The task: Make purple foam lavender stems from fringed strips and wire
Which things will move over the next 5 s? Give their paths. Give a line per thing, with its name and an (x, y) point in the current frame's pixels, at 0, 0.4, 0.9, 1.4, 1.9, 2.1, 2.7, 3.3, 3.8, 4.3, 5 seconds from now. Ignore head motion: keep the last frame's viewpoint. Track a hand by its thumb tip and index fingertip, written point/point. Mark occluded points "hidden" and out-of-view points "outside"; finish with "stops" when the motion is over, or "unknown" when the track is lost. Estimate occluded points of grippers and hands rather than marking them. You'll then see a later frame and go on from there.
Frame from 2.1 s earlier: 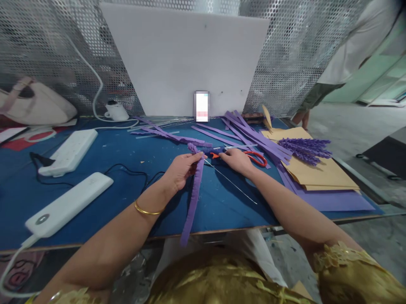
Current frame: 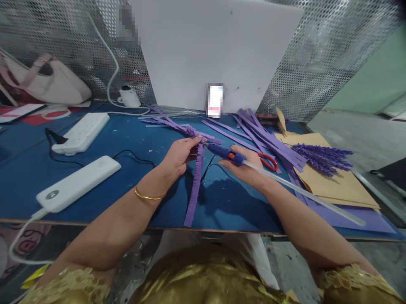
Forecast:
blue hot glue gun: (227, 154) (227, 154) (227, 154) (226, 155) (226, 155) (226, 155) (226, 157) (225, 158) (225, 158) (241, 141) (227, 150)
right hand: (218, 161)/(231, 161) (218, 161)/(232, 162) (218, 161)/(229, 161) (217, 162)/(230, 162) (217, 163)/(231, 163) (218, 163)/(230, 163) (217, 165)/(231, 164) (217, 166)/(229, 165) (217, 166)/(229, 166) (233, 142)/(234, 152) (226, 156)/(227, 150)

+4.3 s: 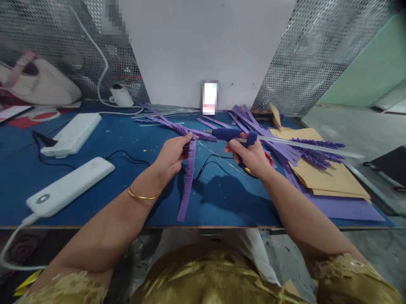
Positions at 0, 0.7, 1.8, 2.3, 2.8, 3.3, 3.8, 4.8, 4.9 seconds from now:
purple fringed foam strip on wire stem: (192, 146) (199, 149) (219, 163) (223, 166) (224, 169) (222, 170) stops
blue hot glue gun: (235, 138) (223, 147) (210, 148) stops
left hand: (196, 134)/(197, 138) (202, 136)/(203, 141) (226, 159)/(224, 165) (225, 168)/(222, 171) (226, 169)/(221, 174) (226, 169)/(224, 171) stops
right hand: (227, 139)/(228, 149) (221, 153)/(223, 147) (219, 154)/(217, 152) (220, 153)/(217, 153) (220, 159)/(216, 159) (216, 161)/(224, 162) (212, 161)/(225, 162) (216, 157)/(221, 159) (216, 157)/(221, 159)

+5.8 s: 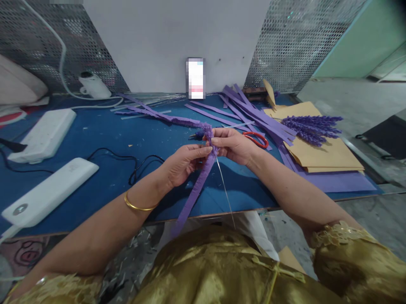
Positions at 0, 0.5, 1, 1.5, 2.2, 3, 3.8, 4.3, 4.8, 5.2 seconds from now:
purple fringed foam strip on wire stem: (212, 155) (220, 153) (218, 156) (216, 159) (211, 161) (212, 158) (209, 155) (214, 154) (215, 156) (211, 157)
left hand: (215, 150)/(213, 153) (217, 155)/(216, 158) (221, 158)/(220, 160) (220, 157)/(218, 161) (219, 157)/(216, 158) (218, 152)/(217, 155) (218, 149)/(215, 151) (218, 152)/(217, 155) (218, 155)/(217, 158) (218, 156)/(216, 156)
right hand: (209, 141)/(208, 141) (212, 137)/(212, 139) (210, 140)/(211, 140) (209, 148)/(213, 147) (203, 147)/(215, 146) (205, 139)/(207, 143) (207, 143)/(204, 142) (211, 139)/(212, 139) (205, 147)/(215, 145) (201, 147)/(215, 143)

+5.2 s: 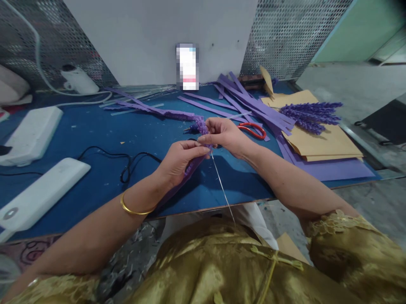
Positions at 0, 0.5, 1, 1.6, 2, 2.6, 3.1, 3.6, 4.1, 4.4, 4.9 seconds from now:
purple fringed foam strip on wire stem: (206, 151) (205, 151) (186, 137) (186, 138) (185, 139) (184, 138) (187, 138) (185, 137) (182, 135) (182, 135) (159, 123)
blue hot glue gun: (192, 128) (192, 128) (192, 128) (192, 128) (192, 128) (192, 128) (192, 128) (213, 127) (219, 107) (228, 99) (267, 82)
left hand: (213, 150)/(210, 150) (212, 150)/(211, 151) (197, 130)/(191, 132) (199, 133)/(191, 135) (199, 135)/(191, 135) (190, 123)/(191, 127) (195, 127)/(195, 129) (192, 124)/(191, 129) (188, 121)/(188, 126) (187, 121)/(188, 125) (161, 106)/(161, 111)
right hand: (195, 140)/(209, 136) (195, 141)/(207, 135) (192, 140)/(199, 145) (192, 142)/(200, 147) (193, 142)/(199, 147) (196, 142)/(199, 147) (198, 138)/(202, 145) (215, 123)/(226, 130) (219, 112)/(222, 120) (225, 99)/(223, 103) (243, 89)/(238, 98)

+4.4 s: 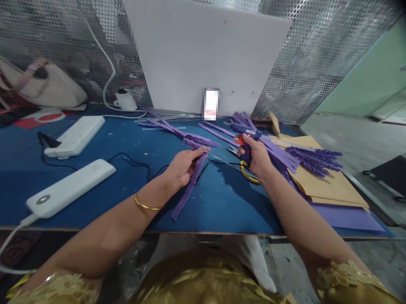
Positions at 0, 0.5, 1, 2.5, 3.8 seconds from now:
purple fringed foam strip on wire stem: (203, 156) (186, 144) (191, 148) stops
blue hot glue gun: (246, 135) (279, 131) (218, 160) (219, 159) (217, 164)
left hand: (210, 147)/(208, 149) (191, 132)/(190, 135) (201, 137)/(199, 138) stops
right hand: (242, 134)/(239, 137) (259, 132)/(254, 137) (211, 168)/(220, 169) (211, 166)/(223, 170) (209, 170)/(220, 173)

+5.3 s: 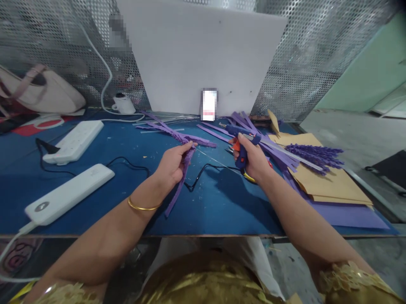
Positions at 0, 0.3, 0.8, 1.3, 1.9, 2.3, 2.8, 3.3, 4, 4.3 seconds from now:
purple fringed foam strip on wire stem: (190, 151) (195, 152) (204, 160) (203, 160) (217, 168) (220, 172) (222, 171) (224, 173) (221, 172) (218, 173)
blue hot glue gun: (242, 137) (227, 150) (223, 155) (222, 156) (208, 155) stops
left hand: (197, 141)/(195, 142) (201, 144)/(202, 146) (211, 150)/(210, 153) (210, 151)/(211, 153) (225, 166)/(224, 170) (227, 173)/(225, 172) (227, 171)/(225, 172) (224, 175)/(224, 175) stops
right hand: (238, 135)/(232, 144) (223, 149)/(223, 155) (225, 161)/(231, 153) (223, 162)/(229, 159) (218, 159)/(210, 154) (217, 163)/(213, 160) (220, 161)/(215, 159) (220, 164)/(217, 164) (214, 161)/(221, 162) (212, 162)/(220, 163)

